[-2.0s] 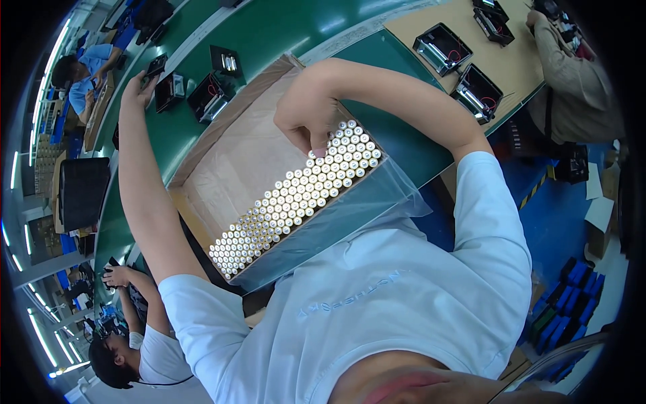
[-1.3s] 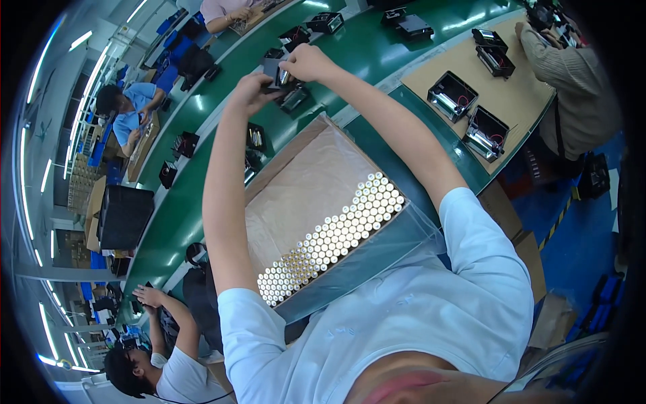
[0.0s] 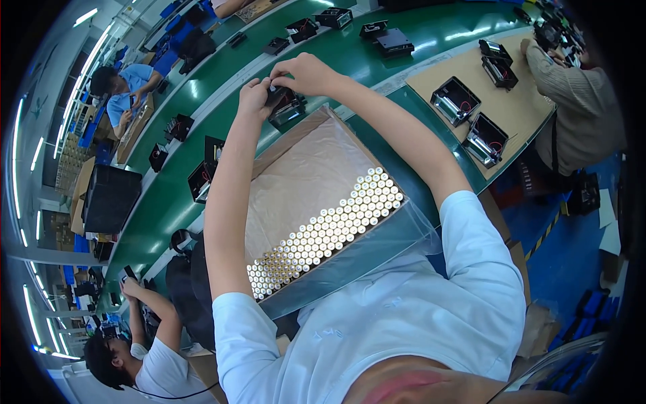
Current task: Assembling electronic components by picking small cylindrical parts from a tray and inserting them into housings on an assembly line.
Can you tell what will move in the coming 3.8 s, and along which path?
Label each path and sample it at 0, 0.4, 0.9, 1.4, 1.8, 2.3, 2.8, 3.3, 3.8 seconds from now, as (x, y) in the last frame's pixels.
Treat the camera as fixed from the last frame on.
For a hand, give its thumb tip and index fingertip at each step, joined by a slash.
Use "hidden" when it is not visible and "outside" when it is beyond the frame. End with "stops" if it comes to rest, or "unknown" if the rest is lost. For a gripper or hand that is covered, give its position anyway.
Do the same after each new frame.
black battery holder lid: (275, 97) (289, 84) (285, 86) (250, 105) hidden hidden hidden hidden hidden
black device housing: (288, 111) (288, 111) (288, 111) (268, 130) (160, 228) stops
black battery holder lid: (373, 29) (373, 29) (373, 29) (373, 29) (373, 29) (373, 29) (373, 29) (278, 80) (265, 78)
black device housing: (394, 42) (394, 42) (394, 42) (394, 42) (394, 42) (394, 42) (394, 42) (394, 42) (284, 107)
bunch of gold AA batteries: (274, 89) (288, 87) (289, 85) (253, 105) hidden hidden hidden hidden hidden
bunch of gold AA batteries: hidden hidden hidden hidden (363, 182) (363, 182) (362, 185) (363, 180) (356, 170)
left hand: (264, 76)/(264, 78) (288, 80)/(272, 75) (291, 88)/(274, 74) (248, 98)/(234, 91) (247, 89)/(232, 79) (274, 79)/(265, 72) (281, 70)/(273, 66) (266, 75)/(268, 70) (262, 89)/(276, 76)
right hand: (280, 80)/(274, 75) (285, 57)/(275, 43) (287, 74)/(288, 77) (298, 105)/(293, 106) (371, 178)/(355, 178) (375, 185)/(362, 184) (369, 189)/(362, 185) (368, 183)/(360, 183) (356, 163)/(346, 164)

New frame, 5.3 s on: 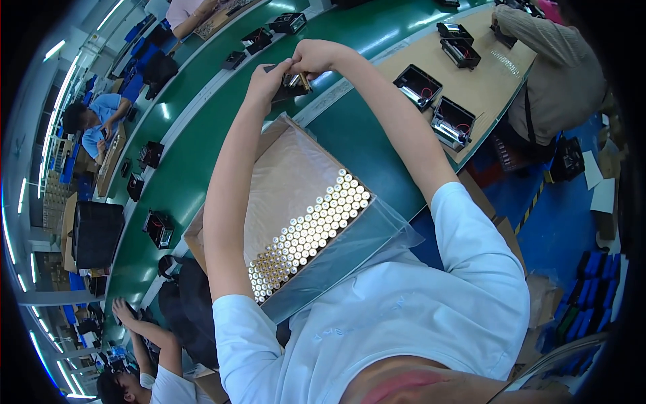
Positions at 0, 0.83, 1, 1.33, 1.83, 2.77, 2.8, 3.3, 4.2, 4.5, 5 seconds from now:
black battery holder lid: (287, 79) (256, 73) (260, 76) (259, 84) (257, 87) (239, 89) (238, 91) (247, 109) (219, 151) stops
black device housing: (291, 90) (274, 92) (279, 100) stops
bunch of gold AA batteries: (299, 80) (273, 73) (272, 77) (263, 75) (263, 71) (243, 88) (242, 90) (250, 106) (222, 152) stops
left hand: (287, 63)/(286, 74) (248, 57)/(244, 59) (253, 60)/(250, 60) (258, 64)/(257, 65) (268, 73)/(247, 73) (253, 91)/(232, 78) (252, 91)/(231, 79) (221, 172)/(217, 166) (326, 160)/(316, 164) (340, 167)/(332, 177) (338, 165)/(335, 175)
right hand: (289, 73)/(296, 79) (262, 54)/(261, 48) (264, 61)/(263, 54) (264, 62)/(262, 58) (267, 57)/(267, 51) (245, 78)/(242, 78) (244, 79)/(241, 78) (251, 88)/(246, 80) (236, 70)/(237, 82) (235, 83)/(238, 94) (242, 111)/(249, 119)

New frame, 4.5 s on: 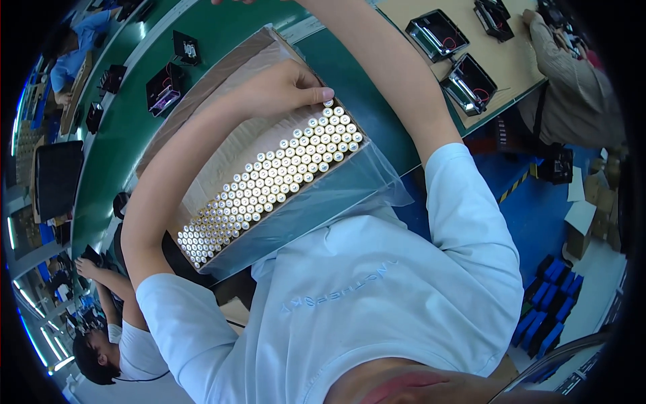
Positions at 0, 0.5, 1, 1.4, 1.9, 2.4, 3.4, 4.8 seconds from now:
bunch of gold AA batteries: (328, 102) (329, 98) (218, 42) (224, 54) (242, 126) (244, 137) outside outside
left hand: (336, 96)/(322, 106) (333, 93)/(325, 104) (231, 20)/(228, 20) (188, 38)/(196, 43) (205, 15)/(211, 23) (218, 6)/(219, 11) outside outside
right hand: outside (222, 15)/(230, 25) outside/(257, 12) (181, 39)/(191, 61) (260, 138)/(263, 133) (261, 149)/(267, 146) outside outside

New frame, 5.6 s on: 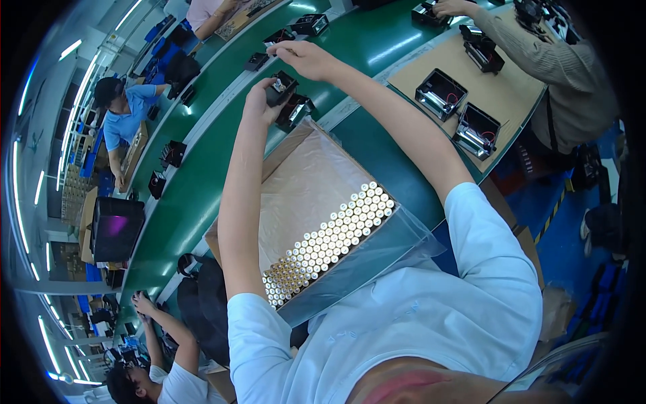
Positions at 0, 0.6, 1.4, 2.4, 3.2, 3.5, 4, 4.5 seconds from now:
black battery holder lid: (281, 88) (282, 91) (272, 111) hidden hidden hidden hidden hidden
bunch of gold AA batteries: (282, 50) (287, 84) hidden hidden hidden hidden hidden hidden
bunch of gold AA batteries: hidden hidden hidden (306, 240) (310, 229) (300, 229) (304, 234) (285, 213)
left hand: (271, 79)/(271, 79) (287, 88)/(269, 79) (257, 99)/(248, 92) (196, 125)/(188, 124) (251, 116)/(248, 109) (250, 120)/(247, 114) (253, 120)/(251, 116) (254, 123)/(253, 121)
right hand: (280, 57)/(269, 58) (282, 72)/(288, 80) (282, 87)/(286, 93) (309, 239)/(316, 231) (300, 229)/(305, 232) (294, 234)/(299, 234) (297, 232)/(299, 232) (283, 210)/(285, 211)

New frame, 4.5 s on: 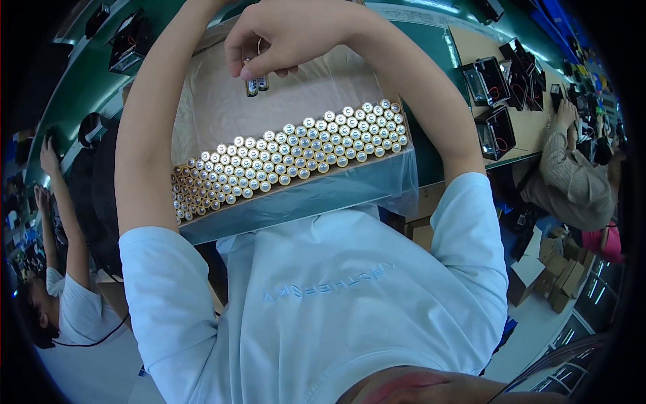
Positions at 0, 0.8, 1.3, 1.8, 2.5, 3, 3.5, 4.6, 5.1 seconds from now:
bunch of gold AA batteries: (255, 83) (245, 115) (246, 126) (246, 122) outside outside outside outside outside
right hand: (256, 77)/(256, 80) (248, 122)/(248, 114) (248, 118)/(249, 119) (254, 117)/(249, 115) outside outside outside outside outside

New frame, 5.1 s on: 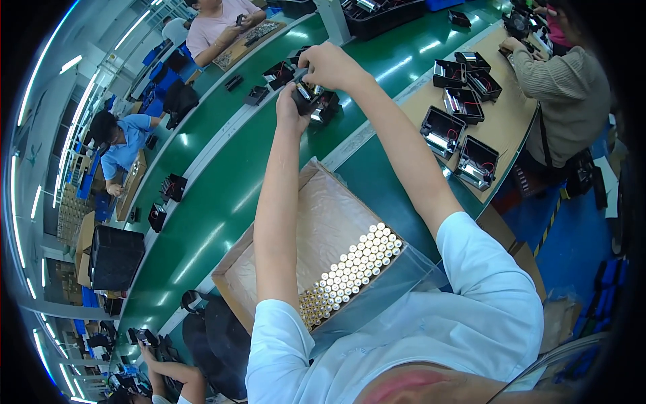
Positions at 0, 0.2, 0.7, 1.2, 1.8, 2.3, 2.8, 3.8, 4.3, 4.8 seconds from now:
bunch of gold AA batteries: (306, 89) (300, 91) (310, 92) (319, 93) (313, 95) (319, 98) (306, 95) hidden hidden hidden
bunch of gold AA batteries: hidden hidden hidden hidden hidden hidden hidden (309, 287) (283, 300) (283, 299)
left hand: (293, 82)/(296, 81) (294, 86)/(292, 83) (294, 90)/(287, 88) (326, 98)/(304, 80) (321, 99)/(300, 81) (323, 97)/(305, 80) (313, 96)/(288, 85) (259, 164)/(261, 162) (252, 179)/(256, 176) (254, 178)/(257, 176)
right hand: (309, 79)/(305, 68) (304, 84)/(301, 75) (301, 89)/(300, 82) (313, 75)/(320, 73) (309, 66)/(320, 85) (316, 60)/(321, 81) (307, 82)/(313, 98) (268, 276)/(272, 272) (280, 297)/(289, 296) (277, 296)/(288, 293)

